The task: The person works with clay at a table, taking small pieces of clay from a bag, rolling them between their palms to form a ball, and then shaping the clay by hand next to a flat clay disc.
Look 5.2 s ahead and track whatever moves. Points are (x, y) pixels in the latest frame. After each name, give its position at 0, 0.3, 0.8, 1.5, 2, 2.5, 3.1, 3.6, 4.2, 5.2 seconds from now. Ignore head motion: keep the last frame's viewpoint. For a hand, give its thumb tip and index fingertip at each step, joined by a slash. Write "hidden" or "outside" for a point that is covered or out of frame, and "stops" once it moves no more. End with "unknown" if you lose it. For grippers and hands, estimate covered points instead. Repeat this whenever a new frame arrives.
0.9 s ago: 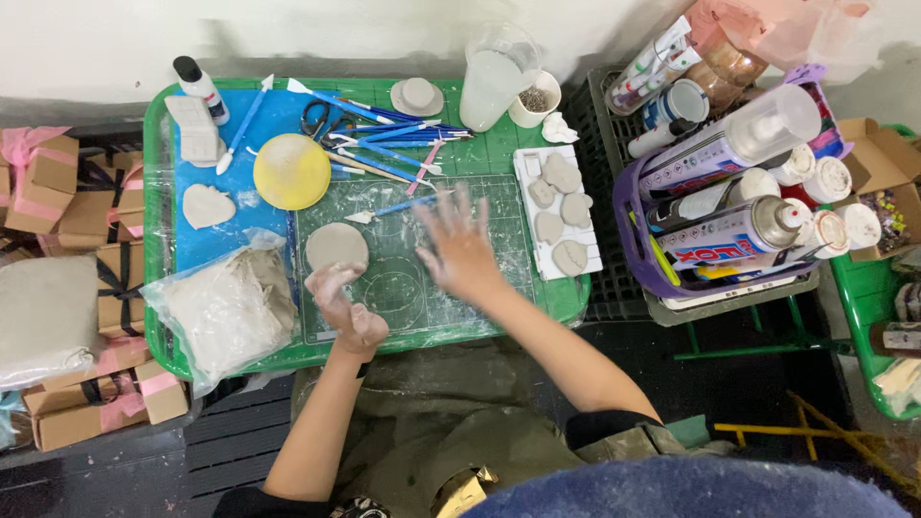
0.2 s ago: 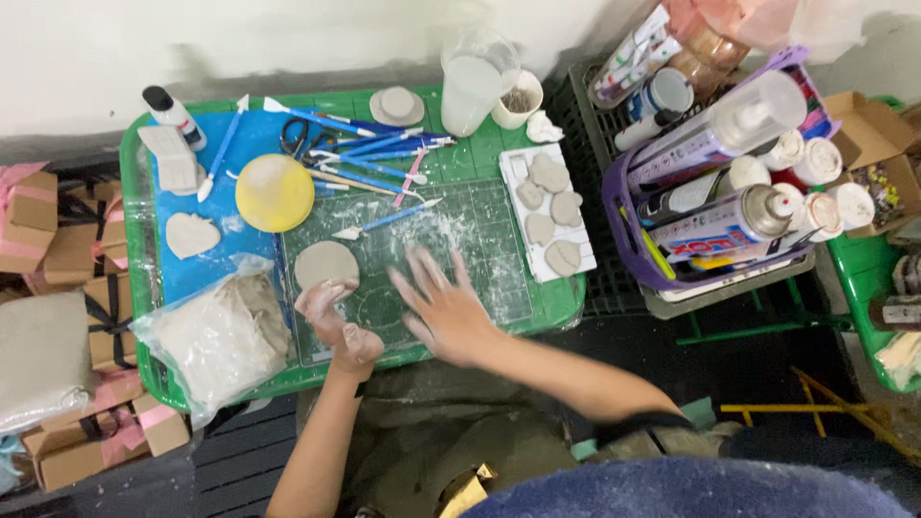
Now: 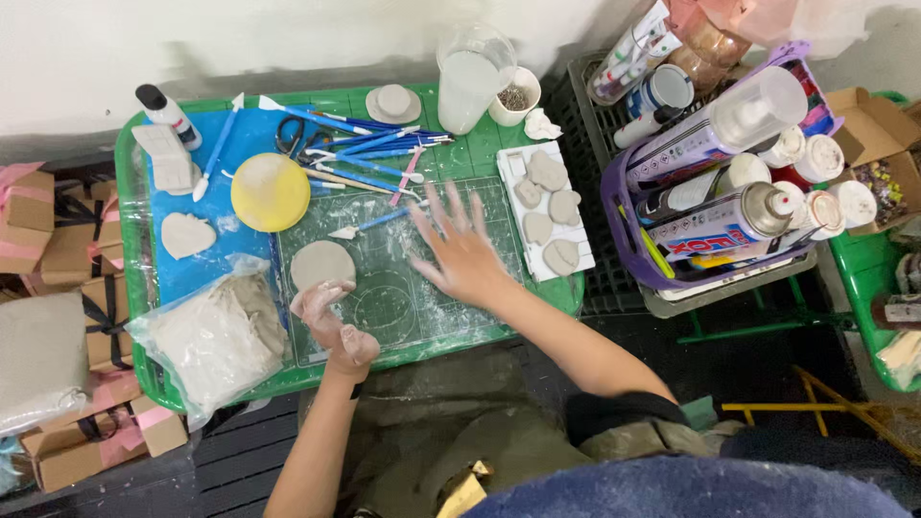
small gray clay ball: hidden hidden hidden hidden (456, 306) (479, 291) (462, 300) (469, 319) (445, 320) (414, 290)
left hand: (349, 323)/(338, 291) (345, 322)/(340, 290) (346, 324)/(331, 289) (348, 319)/(337, 290) (374, 301)/(365, 280) (483, 309)/(483, 275) (449, 282)/(465, 306) (448, 348)/(446, 263) (417, 355)/(415, 249) (345, 327)/(390, 230)
right hand: (415, 258)/(423, 194) (388, 291)/(372, 240) (417, 262)/(406, 212) (414, 337)/(400, 275) (441, 321)/(441, 259) (510, 304)/(509, 279) (466, 281)/(453, 246) (488, 296)/(476, 210) (466, 362)/(474, 200) (353, 317)/(401, 216)

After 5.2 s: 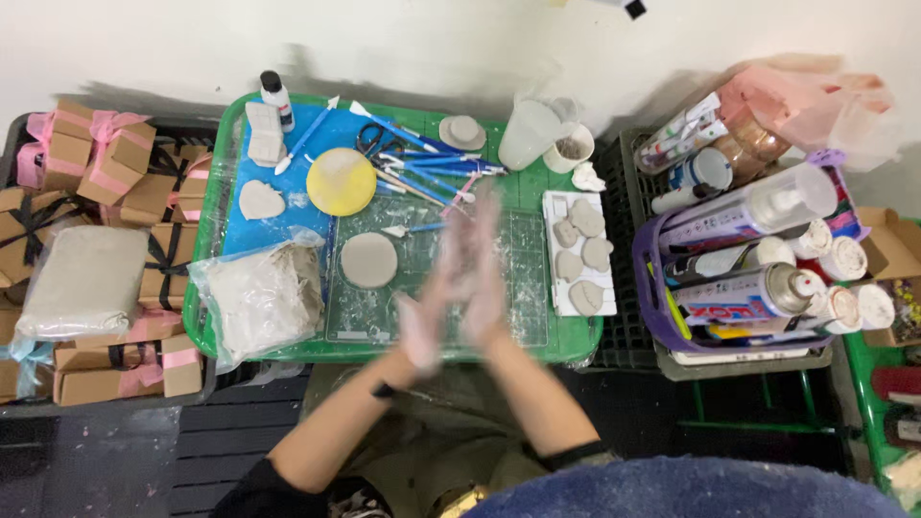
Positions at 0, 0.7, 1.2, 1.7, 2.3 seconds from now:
small gray clay ball: (462, 283) (479, 262) (450, 266) hidden hidden
left hand: (401, 297)/(453, 229) (463, 265)/(464, 234) (455, 277)/(445, 252) (419, 307)/(417, 273) (358, 293)/(376, 257)
right hand: (407, 293)/(462, 221) (445, 260)/(490, 203) (552, 250)/(544, 208) (439, 248)/(463, 205) (422, 300)/(447, 244)

